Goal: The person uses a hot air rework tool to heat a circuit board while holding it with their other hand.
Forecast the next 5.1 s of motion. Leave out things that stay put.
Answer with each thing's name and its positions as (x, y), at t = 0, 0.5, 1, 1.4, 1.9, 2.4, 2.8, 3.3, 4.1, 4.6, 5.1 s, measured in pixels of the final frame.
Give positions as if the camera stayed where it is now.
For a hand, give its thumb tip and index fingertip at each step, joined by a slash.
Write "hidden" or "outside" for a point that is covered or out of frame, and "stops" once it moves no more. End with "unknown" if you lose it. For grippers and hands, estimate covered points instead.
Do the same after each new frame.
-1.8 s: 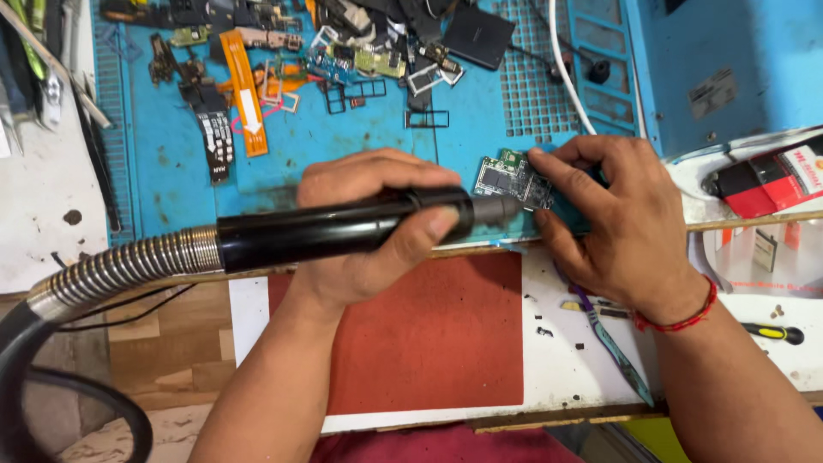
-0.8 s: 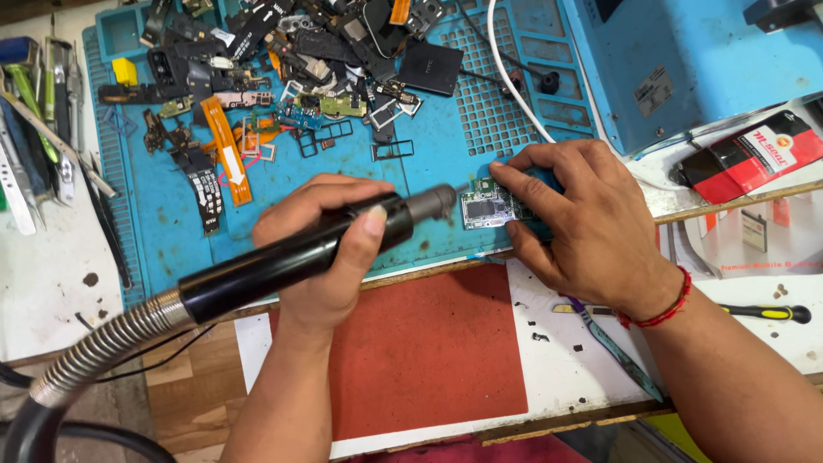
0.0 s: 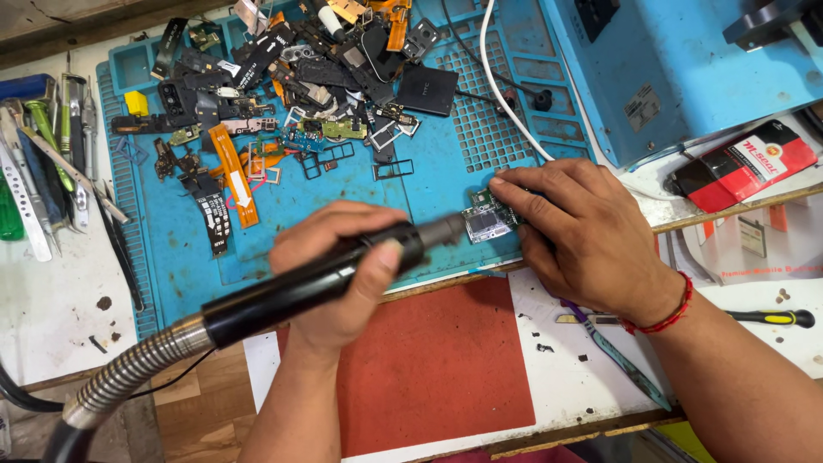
left hand: (402, 248)/(395, 226) (407, 251)/(402, 228) (409, 252)/(403, 223) (416, 261)/(407, 227) (403, 238)/(394, 212) (402, 236)/(391, 209) (407, 247)/(396, 215) (412, 258)/(401, 222) (397, 251)/(391, 225) (391, 256)/(392, 226) (383, 249)/(387, 228)

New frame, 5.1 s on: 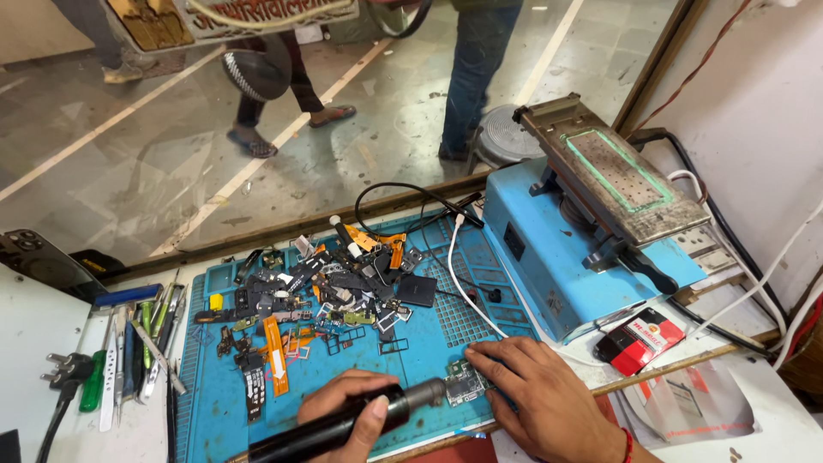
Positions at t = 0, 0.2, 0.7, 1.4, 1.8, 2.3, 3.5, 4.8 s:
black hot air rework tool: (334, 431) (341, 435) (340, 435) (343, 428) (324, 413) (330, 413) (338, 425) (338, 438)
left hand: (386, 408)/(390, 393) (388, 408)/(390, 391) (386, 405)/(391, 390) (393, 401)/(393, 385) (380, 387)/(383, 374) (388, 387)/(383, 374) (400, 419)/(395, 384) (398, 423)/(396, 389)
right hand: (491, 398)/(470, 351) (491, 397)/(469, 352) (493, 396)/(469, 350) (488, 394)/(463, 349) (483, 385)/(461, 346) (486, 387)/(463, 349) (476, 400)/(458, 350) (474, 408)/(460, 350)

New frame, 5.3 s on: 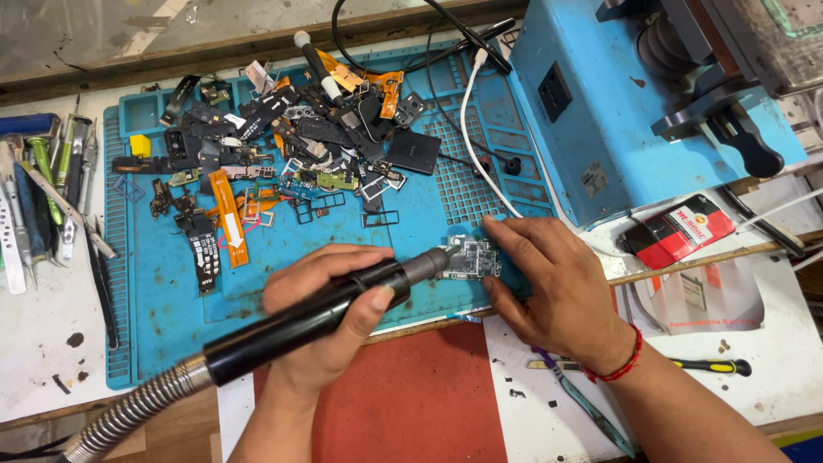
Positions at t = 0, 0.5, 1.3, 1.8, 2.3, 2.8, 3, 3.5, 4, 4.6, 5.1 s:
left hand: (399, 306)/(392, 269) (390, 303)/(385, 270) (383, 296)/(381, 273) (379, 289)/(378, 269) (388, 301)/(382, 274) (393, 304)/(383, 275) (390, 304)/(386, 277) (386, 293)/(381, 275) (391, 293)/(384, 272) stops
right hand: (488, 281)/(487, 218) (492, 278)/(480, 224) (502, 274)/(475, 233) (493, 280)/(476, 230) (494, 282)/(475, 232) (494, 282)/(475, 234) (499, 282)/(479, 234) (494, 282)/(470, 238) stops

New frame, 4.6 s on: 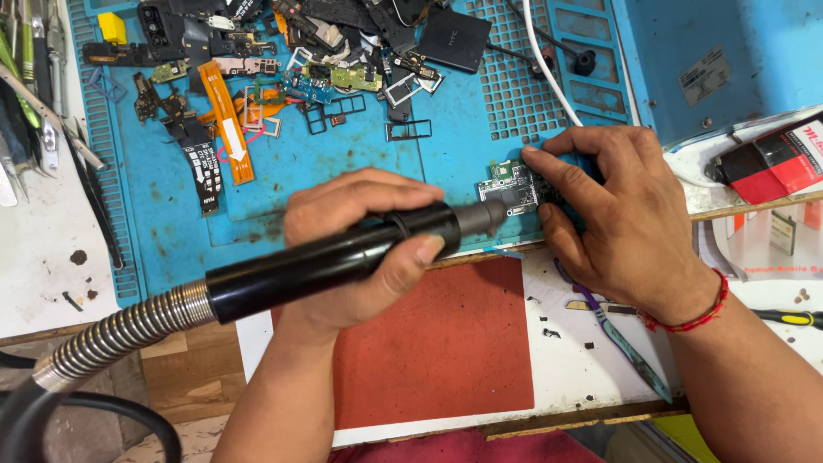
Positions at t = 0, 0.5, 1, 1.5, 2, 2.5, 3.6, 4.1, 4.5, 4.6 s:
left hand: (428, 222)/(421, 194) (430, 222)/(420, 189) (429, 210)/(415, 180) (425, 224)/(415, 196) (429, 234)/(415, 202) (428, 228)/(414, 201) (428, 231)/(416, 201) (431, 233)/(420, 200) (433, 235)/(419, 203) (438, 243)/(426, 208)

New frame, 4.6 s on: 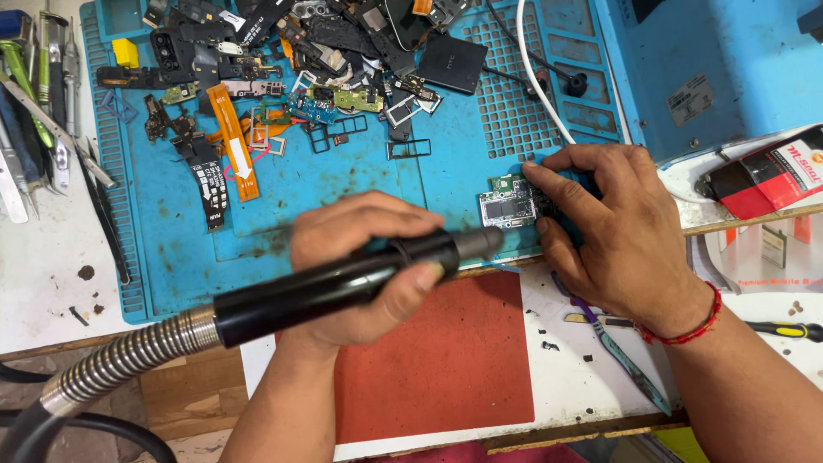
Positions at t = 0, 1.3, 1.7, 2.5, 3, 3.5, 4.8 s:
black hot air rework tool: (342, 284) (339, 271) (344, 280) (342, 304) (348, 308) (348, 301) (336, 282)
small green circuit board: (511, 202) (512, 201) (511, 201) (529, 218) (534, 216) (527, 219) (509, 216)
left hand: (435, 257)/(423, 223) (443, 261)/(427, 222) (435, 254)/(419, 218) (409, 287)/(408, 245) (418, 281)/(413, 243) (415, 272)/(411, 241) (409, 261)/(406, 232)
right hand: (545, 224)/(531, 169) (544, 222)/(531, 166) (544, 223)/(531, 167) (531, 244)/(526, 183) (543, 242)/(538, 178) (532, 241)/(533, 180) (521, 240)/(510, 184)

